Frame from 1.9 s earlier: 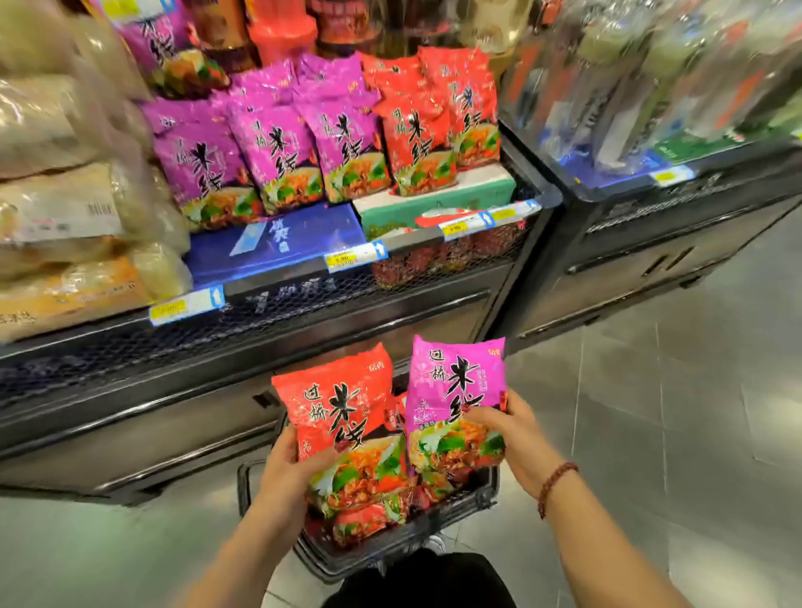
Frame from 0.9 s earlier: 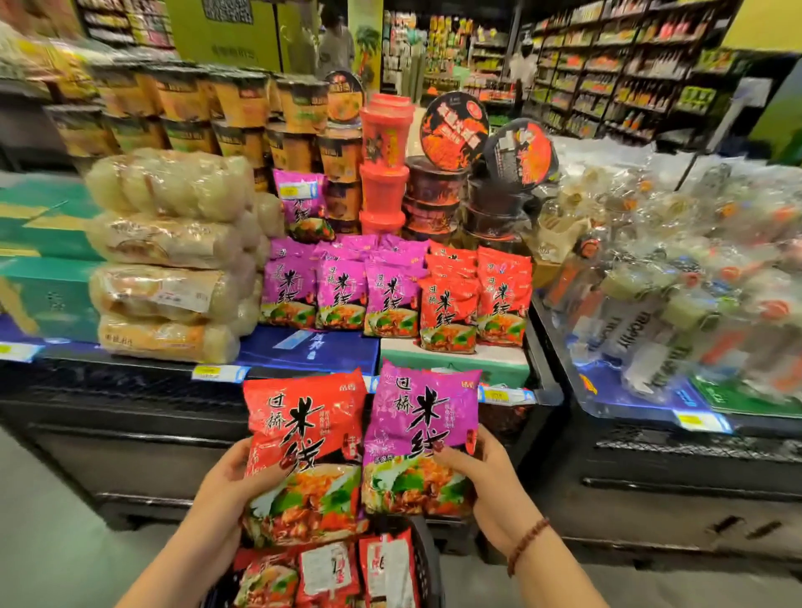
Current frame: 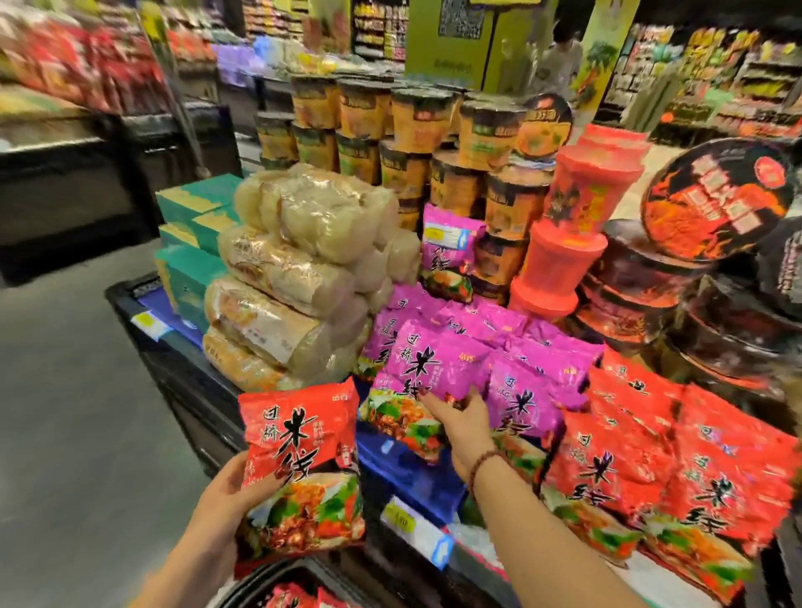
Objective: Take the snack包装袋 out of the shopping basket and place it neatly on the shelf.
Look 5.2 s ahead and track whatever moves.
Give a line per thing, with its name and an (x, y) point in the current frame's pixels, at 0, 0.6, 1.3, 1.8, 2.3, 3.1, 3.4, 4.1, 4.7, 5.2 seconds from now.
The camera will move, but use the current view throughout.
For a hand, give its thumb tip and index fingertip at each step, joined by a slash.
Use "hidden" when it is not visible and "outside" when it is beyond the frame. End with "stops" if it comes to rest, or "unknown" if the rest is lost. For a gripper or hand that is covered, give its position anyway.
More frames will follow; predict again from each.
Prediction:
purple rice noodle packet: (424, 386) (381, 366) (380, 361) (367, 377) (367, 377) (367, 377) (367, 377) (367, 377) (367, 377) hidden
red rice noodle packet: (301, 469) (326, 438) (319, 445) (442, 435) (668, 405) (664, 342) (668, 337) (669, 341) (611, 390) hidden
left hand: (292, 478)/(283, 450) (312, 465)/(290, 448) (312, 468)/(288, 445) (426, 452)/(410, 417) (492, 545)/(467, 531) (494, 545)/(451, 527) (495, 544)/(452, 533) (490, 549)/(455, 541) outside/(275, 576) outside
right hand: (417, 400)/(434, 384) (368, 381)/(396, 371) (353, 403)/(345, 357) (441, 439)/(450, 430) (658, 421)/(670, 422) (660, 356)/(716, 349) (623, 367)/(658, 322) (613, 390)/(638, 345) outside/(371, 593) outside

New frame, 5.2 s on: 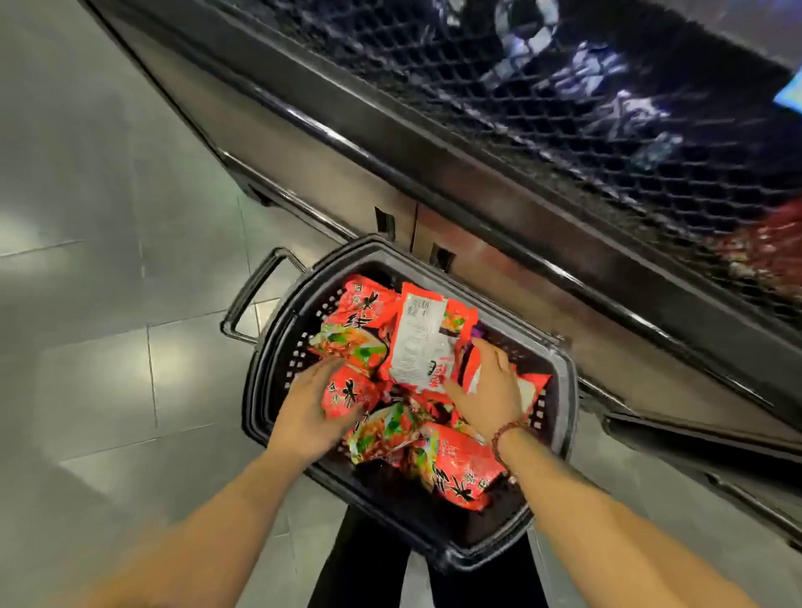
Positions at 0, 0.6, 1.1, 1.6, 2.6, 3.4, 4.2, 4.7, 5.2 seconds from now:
red rice noodle packet: (426, 338) (416, 347) (337, 348) (310, 358) (283, 378) (257, 396) hidden hidden hidden
red rice noodle packet: (356, 323) (356, 323) (356, 323) (356, 323) (360, 322) (390, 331) hidden hidden outside
left hand: (367, 406)/(347, 358) (393, 378)/(385, 349) (334, 346)/(350, 342) (310, 369)/(327, 354) (278, 391)/(275, 380) (242, 413)/(245, 401) unknown
right hand: (444, 382)/(473, 340) (414, 354)/(434, 362) (371, 366)/(371, 340) (342, 365)/(346, 345) (350, 331)/(372, 339) (395, 351)/(410, 337) unknown

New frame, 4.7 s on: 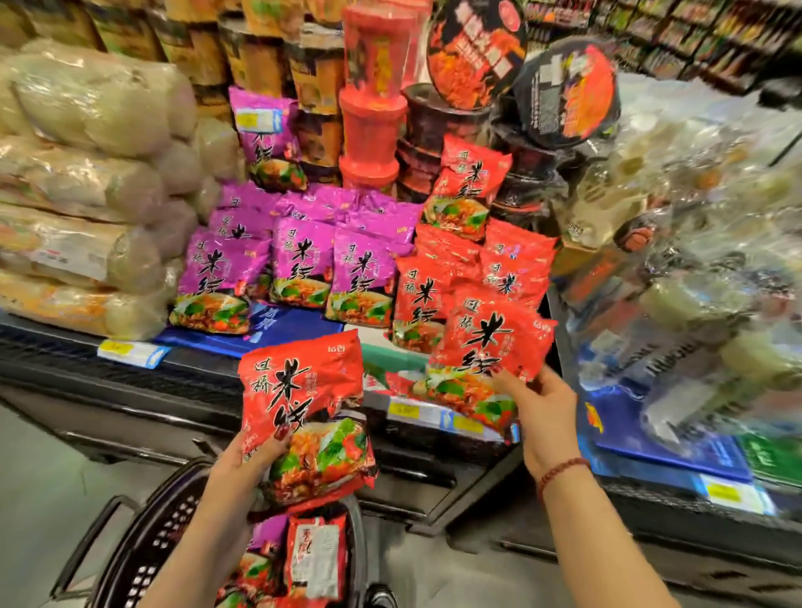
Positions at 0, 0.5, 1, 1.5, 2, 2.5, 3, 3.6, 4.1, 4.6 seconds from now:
red rice noodle packet: (307, 420) (363, 385) (384, 387) (423, 369) (436, 334) (434, 333) (432, 327) (424, 335) stops
red rice noodle packet: (485, 357) (511, 315) (512, 317) (517, 323) stops
left hand: (295, 450)/(296, 415) (356, 398)/(350, 393) (382, 393)/(366, 390) (421, 374)/(404, 362) (383, 397)/(367, 392) (382, 399)/(367, 394) (375, 404)/(366, 389) (203, 498)/(210, 465) outside/(118, 592) outside
right hand: (492, 374)/(498, 361) (513, 325)/(546, 290) (478, 351)/(501, 309) (436, 365)/(437, 349) (442, 338)/(456, 317) (418, 376)/(418, 317) (417, 364)/(420, 308) (288, 483)/(292, 433) (220, 573)/(231, 527) outside/(210, 577)

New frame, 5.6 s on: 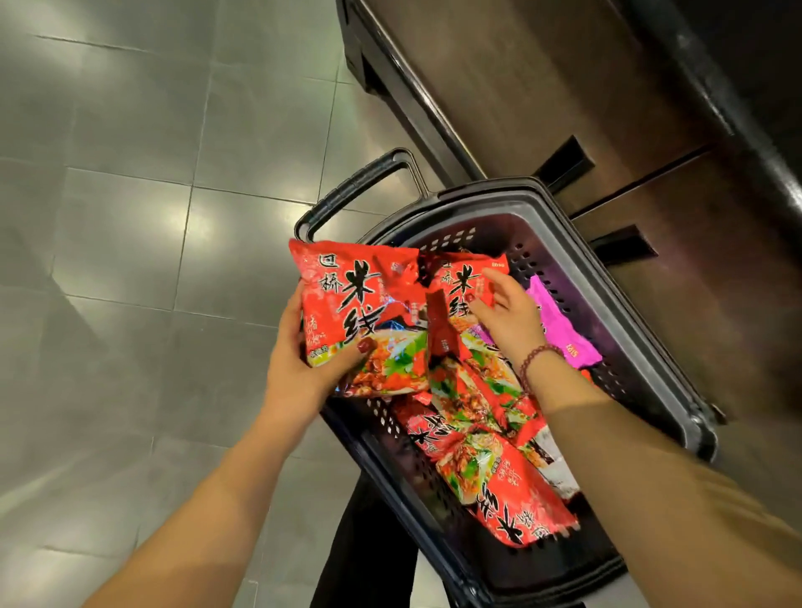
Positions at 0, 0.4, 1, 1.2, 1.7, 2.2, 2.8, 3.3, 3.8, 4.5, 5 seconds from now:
red rice noodle packet: (363, 320) (354, 319) (355, 339) (354, 359) (362, 345) (344, 391) hidden hidden hidden hidden hidden
red rice noodle packet: (469, 301) (473, 312) (477, 303) (476, 305) (474, 309) (536, 273) hidden hidden hidden hidden hidden
left hand: (371, 351)/(319, 284) (358, 354)/(312, 291) (357, 367)/(298, 297) (366, 394)/(295, 310) (363, 372)/(320, 316) (364, 434)/(292, 344) unknown
right hand: (468, 304)/(481, 273) (456, 314)/(468, 262) (536, 289)/(511, 271) (536, 313)/(520, 285) (464, 302)/(465, 263) (558, 315)/(576, 256) unknown

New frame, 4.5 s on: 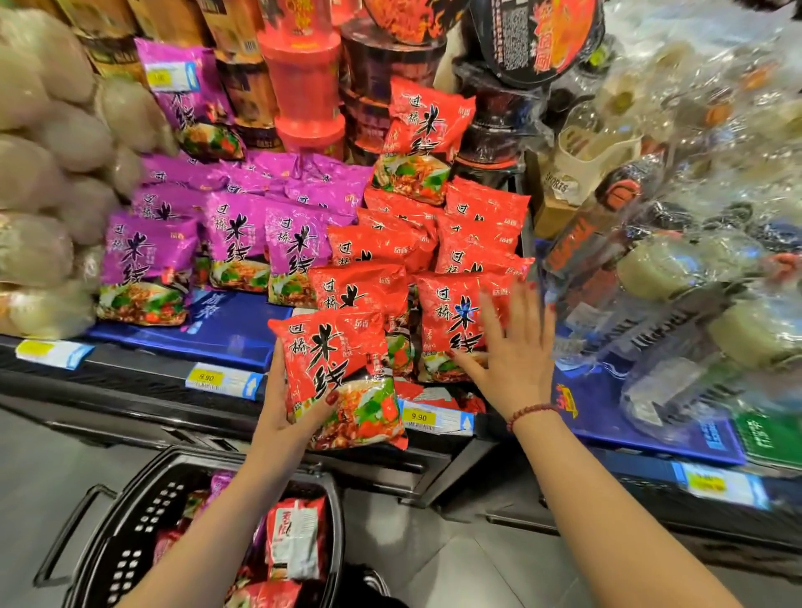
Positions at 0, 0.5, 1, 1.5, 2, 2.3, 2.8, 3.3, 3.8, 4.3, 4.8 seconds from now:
red rice noodle packet: (341, 379) (326, 378) (357, 326) (375, 332) (369, 345) (359, 337) stops
red rice noodle packet: (466, 326) (456, 328) (475, 359) stops
left hand: (338, 398)/(288, 335) (324, 399)/(270, 336) (351, 346)/(310, 286) (358, 363)/(339, 290) (351, 371)/(302, 284) (346, 371)/(343, 302) (322, 373)/(323, 310) (140, 501)/(152, 452) outside/(97, 574) outside outside
right hand: (453, 346)/(484, 287) (436, 348)/(444, 302) (368, 356)/(380, 328) (359, 370)/(391, 331) (365, 372)/(420, 309) (360, 363)/(384, 288) (361, 374)/(379, 311) (224, 501)/(234, 442) (229, 560)/(235, 517) (215, 587)/(230, 554) (207, 583)/(213, 576)

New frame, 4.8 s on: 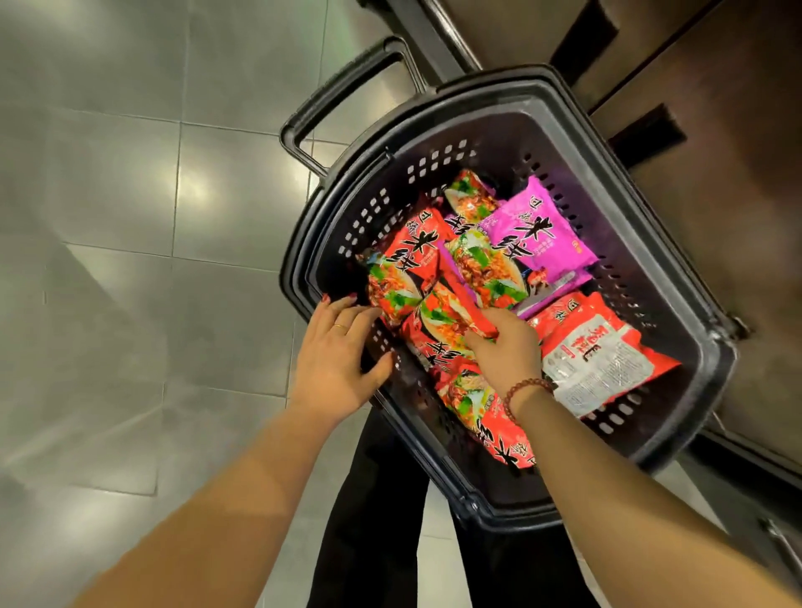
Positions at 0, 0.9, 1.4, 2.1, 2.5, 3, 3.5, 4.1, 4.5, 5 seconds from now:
red rice noodle packet: (454, 316) (282, 251) (262, 255) (257, 320) hidden hidden hidden hidden hidden hidden
red rice noodle packet: (407, 265) (407, 265) (414, 262) (471, 266) hidden hidden hidden hidden hidden hidden
left hand: (392, 354)/(378, 315) (280, 269)/(220, 210) (262, 276)/(207, 218) (254, 339)/(171, 247) unknown
right hand: (468, 328)/(471, 320) (394, 297)/(401, 291) (398, 270)/(431, 291) (451, 282)/(534, 252) unknown

